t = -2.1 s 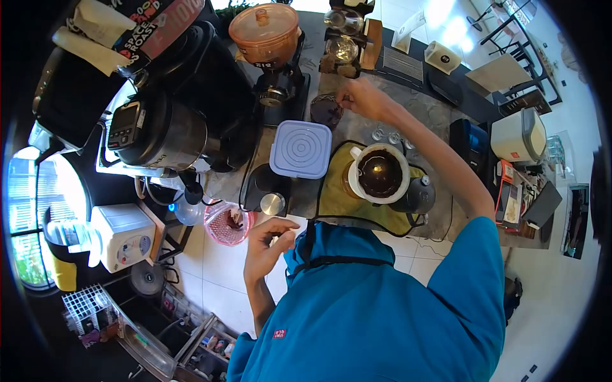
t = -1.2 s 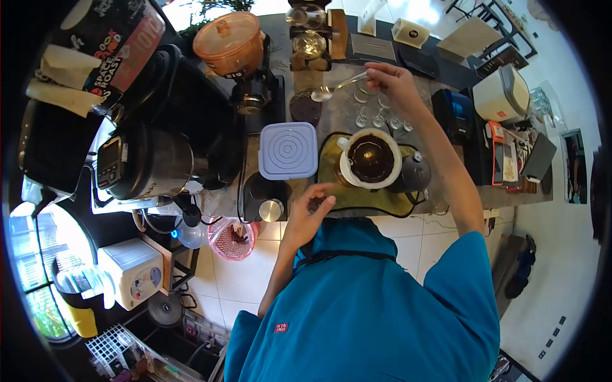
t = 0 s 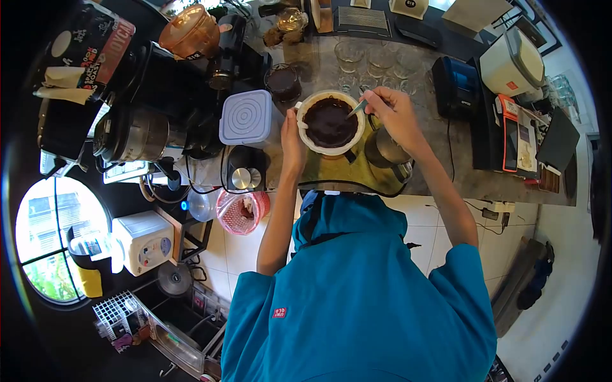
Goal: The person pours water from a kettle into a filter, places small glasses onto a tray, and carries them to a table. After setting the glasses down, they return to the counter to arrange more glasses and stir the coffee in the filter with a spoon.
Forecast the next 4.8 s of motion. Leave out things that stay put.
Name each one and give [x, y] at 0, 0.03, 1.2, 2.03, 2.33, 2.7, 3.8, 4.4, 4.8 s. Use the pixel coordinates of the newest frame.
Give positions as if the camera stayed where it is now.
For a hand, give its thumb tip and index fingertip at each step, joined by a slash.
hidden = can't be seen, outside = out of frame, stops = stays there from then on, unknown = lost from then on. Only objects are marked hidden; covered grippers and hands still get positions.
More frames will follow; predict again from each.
metal spoon: [354, 112] [353, 112] [354, 111] [350, 113] [355, 118] [353, 112] [351, 93] [356, 90] [360, 103]
left hand: [287, 110]/[305, 104] [287, 109]/[305, 103] [298, 96]/[309, 106] [302, 94]/[313, 103] [300, 91]/[306, 110] [298, 91]/[301, 113] [283, 88]/[298, 111] [290, 90]/[305, 113] [286, 92]/[301, 114]
right hand: [366, 95]/[364, 105] [367, 93]/[364, 103] [367, 96]/[374, 108] [371, 101]/[378, 105] [377, 104]/[378, 116] [382, 95]/[380, 109] [364, 68]/[370, 82] [389, 54]/[392, 73] [376, 83]/[383, 89]

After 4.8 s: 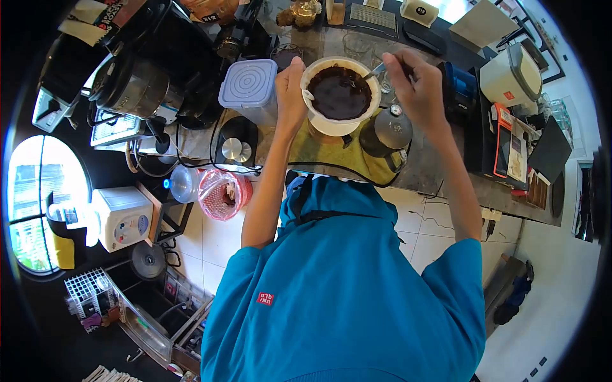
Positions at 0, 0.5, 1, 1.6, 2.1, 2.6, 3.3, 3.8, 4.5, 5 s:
metal spoon: [368, 75] [359, 84] [359, 70] [360, 80] [358, 69] [356, 75] [358, 85] [362, 84] stops
left hand: [296, 60]/[307, 84] [299, 64]/[304, 85] [298, 65]/[302, 84] [297, 64]/[307, 82] [298, 67]/[307, 84] [295, 69]/[300, 92] [296, 72]/[308, 87] [277, 97]/[292, 86] [325, 148]/[323, 108] [331, 147]/[325, 109]
right hand: [387, 58]/[391, 67] [388, 56]/[385, 74] [385, 47]/[389, 57] [374, 61]/[379, 80] [390, 43]/[390, 61] [384, 52]/[387, 63] [380, 68]/[380, 79] stops

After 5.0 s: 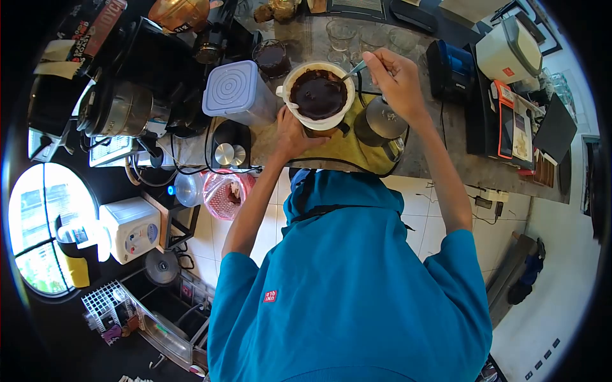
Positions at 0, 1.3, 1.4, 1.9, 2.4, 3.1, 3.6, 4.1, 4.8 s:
metal spoon: [350, 73] [346, 68] [343, 68] [341, 82] [343, 70] [344, 93] [341, 86] [323, 70] [344, 90]
left hand: [325, 141]/[314, 103] [330, 142]/[300, 114] [329, 142]/[299, 113] [326, 141]/[297, 116] [298, 135]/[281, 108] [289, 107]/[295, 110] [285, 103]/[291, 113] stops
right hand: [366, 57]/[369, 69] [377, 45]/[375, 62] [372, 46]/[371, 60] [359, 62]/[363, 73] [375, 51]/[374, 67] [358, 84]/[362, 97] [381, 77]/[372, 95] [335, 62]/[346, 72] [367, 77]/[368, 89]

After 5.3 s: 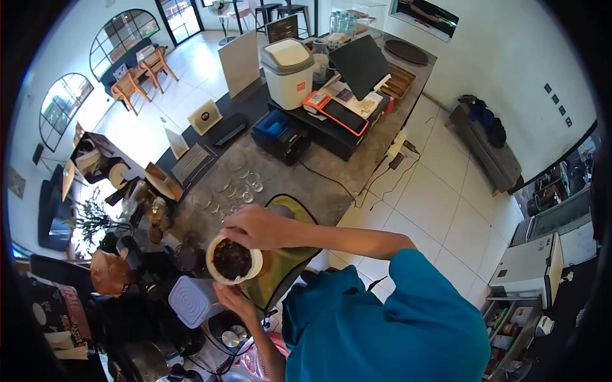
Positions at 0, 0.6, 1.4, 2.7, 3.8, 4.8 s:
left hand: [217, 283]/[226, 279] [216, 282]/[228, 279] [207, 279]/[227, 275] [208, 281]/[217, 268] [197, 273]/[218, 275] [197, 272]/[217, 274]
right hand: [225, 235]/[237, 232] [231, 220]/[242, 225] [227, 223]/[238, 222] [229, 218]/[240, 221] [226, 210]/[238, 221] [226, 212]/[238, 220]

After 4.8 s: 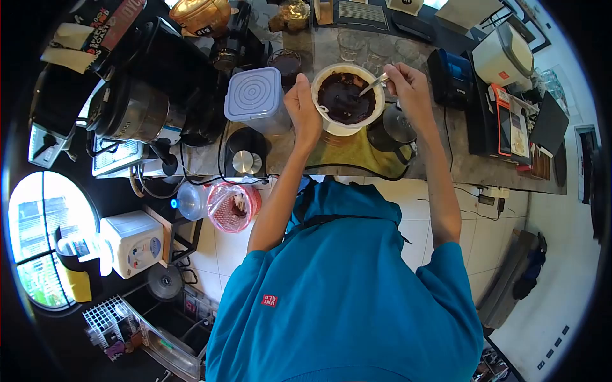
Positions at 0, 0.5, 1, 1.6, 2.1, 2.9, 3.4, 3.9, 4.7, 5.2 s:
left hand: [302, 77]/[315, 99] [301, 82]/[315, 103] [299, 84]/[314, 104] [301, 87]/[314, 109] [302, 84]/[312, 107] [304, 84]/[315, 98] [299, 104]/[309, 84] [358, 133]/[334, 102] [353, 147]/[319, 106] [347, 149]/[328, 113]
right hand: [388, 67]/[388, 83] [398, 53]/[401, 68] [379, 78]/[386, 90] [396, 64]/[398, 79] [380, 76]/[383, 89] [389, 70]/[391, 79] [387, 71]/[385, 84] [395, 65]/[396, 75] [402, 63]/[399, 77] [381, 78]/[384, 87]

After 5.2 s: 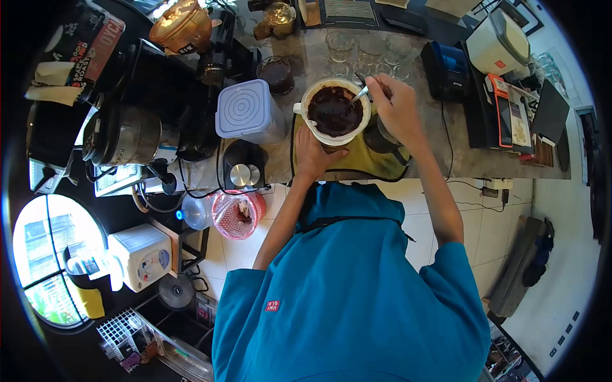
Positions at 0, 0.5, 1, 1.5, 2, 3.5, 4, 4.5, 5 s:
left hand: [344, 153]/[321, 119] [340, 153]/[319, 120] [343, 153]/[317, 118] [343, 153]/[319, 120] [345, 151]/[325, 121] [343, 156]/[305, 118] [328, 152]/[297, 104] [293, 111]/[307, 108] [293, 107]/[305, 116]
right hand: [371, 81]/[375, 90] [388, 67]/[388, 86] [387, 75]/[389, 88] [383, 81]/[381, 99] [389, 77]/[390, 93] [398, 76]/[394, 90] [379, 88]/[386, 97] [376, 89]/[379, 103] [385, 79]/[388, 85]

